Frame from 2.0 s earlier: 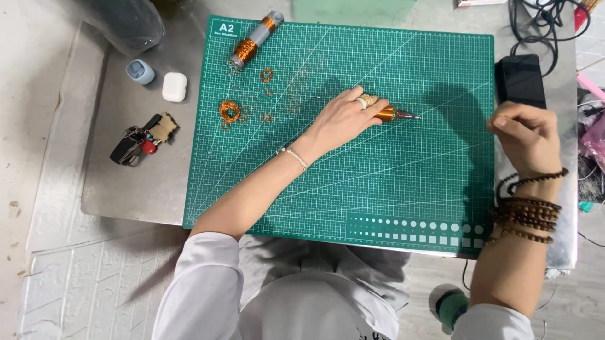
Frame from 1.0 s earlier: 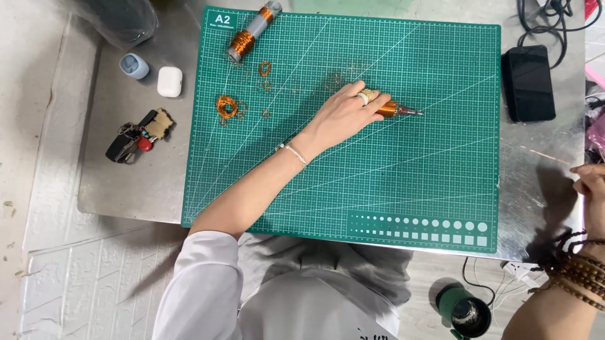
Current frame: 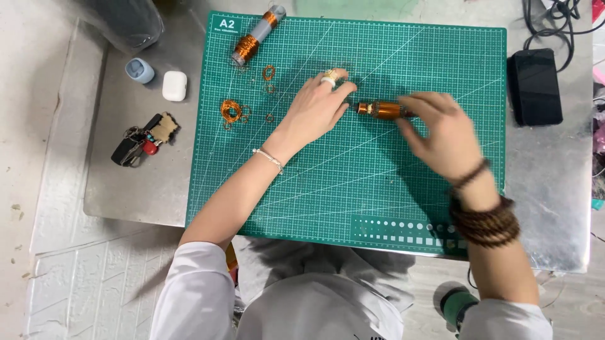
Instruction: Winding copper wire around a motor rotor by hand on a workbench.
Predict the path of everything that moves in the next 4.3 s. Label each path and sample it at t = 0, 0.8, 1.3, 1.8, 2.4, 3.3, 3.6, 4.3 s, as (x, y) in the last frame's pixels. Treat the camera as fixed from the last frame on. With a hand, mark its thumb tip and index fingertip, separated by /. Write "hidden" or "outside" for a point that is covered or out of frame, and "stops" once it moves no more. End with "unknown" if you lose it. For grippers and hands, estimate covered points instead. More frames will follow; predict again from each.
loose tangle of thin copper wire: (333, 69) (327, 82) (335, 85) (335, 80) (356, 80) (340, 75) (346, 80) (342, 82)
left hand: (343, 102)/(352, 91) (319, 70)/(324, 63) (328, 80)/(335, 74) (319, 79)/(329, 79) (352, 94)/(356, 89) (320, 77)/(327, 68) (339, 90)/(342, 76) (329, 77)/(333, 78)
right hand: (400, 119)/(397, 102) (368, 108)/(367, 95) (354, 96)/(355, 93) (358, 93)/(356, 92) (362, 92)/(359, 91) (360, 96)/(354, 99) (369, 91)/(362, 94) (359, 106)/(354, 111)

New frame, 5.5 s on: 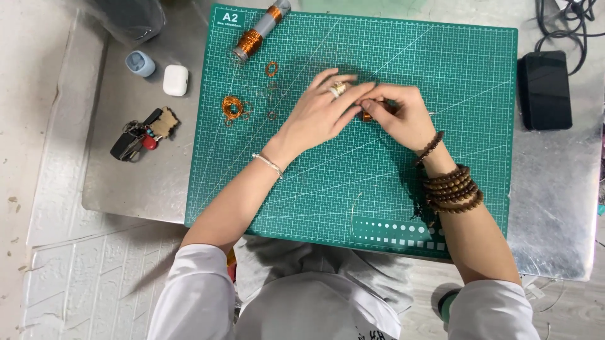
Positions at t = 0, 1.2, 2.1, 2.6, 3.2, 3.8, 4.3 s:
loose tangle of thin copper wire: (360, 95) (344, 82) (349, 86) (355, 90) (360, 94) (359, 96) (349, 92)
left hand: (360, 107)/(373, 90) (339, 89)/(344, 70) (344, 98)/(351, 71) (351, 98)/(354, 92) (357, 98)/(362, 105) (355, 100)/(361, 97) (346, 94)/(346, 88)
right hand: (363, 102)/(355, 106) (372, 94)/(367, 93) (382, 89)/(377, 93) (383, 87)/(377, 93) (365, 90)/(362, 81) (367, 94)/(362, 89) (360, 105)/(354, 102)

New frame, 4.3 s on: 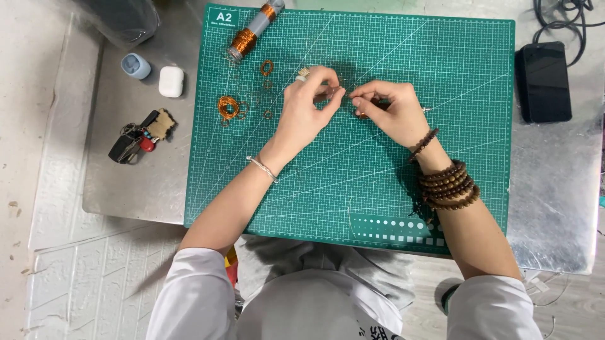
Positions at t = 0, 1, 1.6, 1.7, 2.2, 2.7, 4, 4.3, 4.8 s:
left hand: (341, 90)/(340, 84) (331, 82)/(333, 69) (342, 92)/(345, 89) (343, 95)/(348, 88) (347, 103)/(359, 85) (344, 96)/(354, 90) (342, 87)/(350, 91) (345, 89)/(351, 90) (344, 90)/(357, 93)
right hand: (355, 101)/(349, 98) (368, 88)/(365, 94) (358, 98)/(352, 97) (356, 100)/(350, 95) (359, 96)/(350, 95) (357, 97)/(348, 94) (349, 117)/(347, 95) (346, 106)/(348, 100) (354, 90)/(352, 92)

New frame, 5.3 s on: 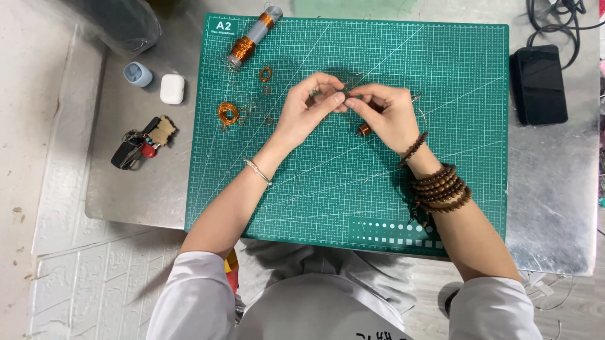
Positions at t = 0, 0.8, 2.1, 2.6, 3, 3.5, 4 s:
loose tangle of thin copper wire: (348, 87) (347, 91) (324, 73) (344, 80) (342, 81) stops
left hand: (343, 99)/(347, 88) (343, 97)/(351, 82) (318, 77)/(302, 39) (347, 98)/(346, 83) (338, 90)/(342, 94) (337, 88)/(341, 94) (337, 95)/(339, 99)
right hand: (348, 100)/(346, 94) (354, 97)/(345, 91) (353, 97)/(352, 89) (356, 94)/(353, 86) (361, 92)/(352, 90) (352, 102)/(347, 99) (348, 100)/(341, 100)

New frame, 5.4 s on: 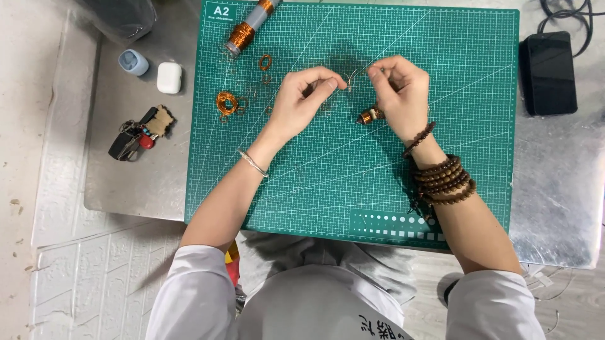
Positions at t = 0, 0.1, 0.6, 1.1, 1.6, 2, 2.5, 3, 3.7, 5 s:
loose tangle of thin copper wire: (342, 86) (334, 89) (293, 56) (277, 75) (291, 83) (298, 90) (307, 102) (294, 99) (266, 89) (308, 100)
left hand: (338, 81)/(347, 88) (334, 79)/(343, 89) (270, 36)/(280, 47) (279, 87)/(279, 74) (324, 103)/(330, 97) (319, 88)/(327, 72) (328, 99)/(329, 100) (314, 110)/(288, 120) (293, 93)/(280, 106) (314, 93)/(323, 92)
right hand: (371, 68)/(368, 73) (379, 64)/(374, 71) (369, 74)/(364, 77) (353, 89)/(348, 91) (355, 87)/(351, 89) (427, 57)/(424, 42) (435, 103)/(433, 107) (505, 90)/(508, 96) (536, 125)/(532, 128) outside

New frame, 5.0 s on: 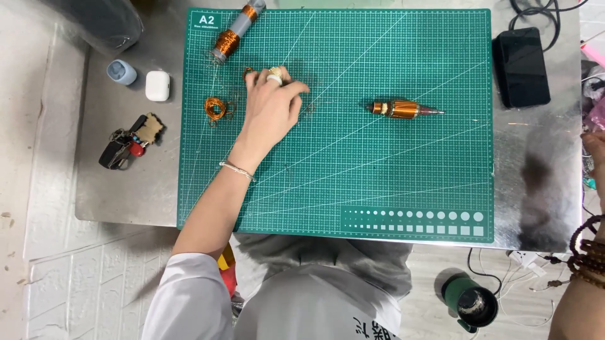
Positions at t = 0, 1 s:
loose tangle of thin copper wire: (296, 102) (334, 114)
left hand: (299, 93)/(308, 91) (340, 117)/(339, 121)

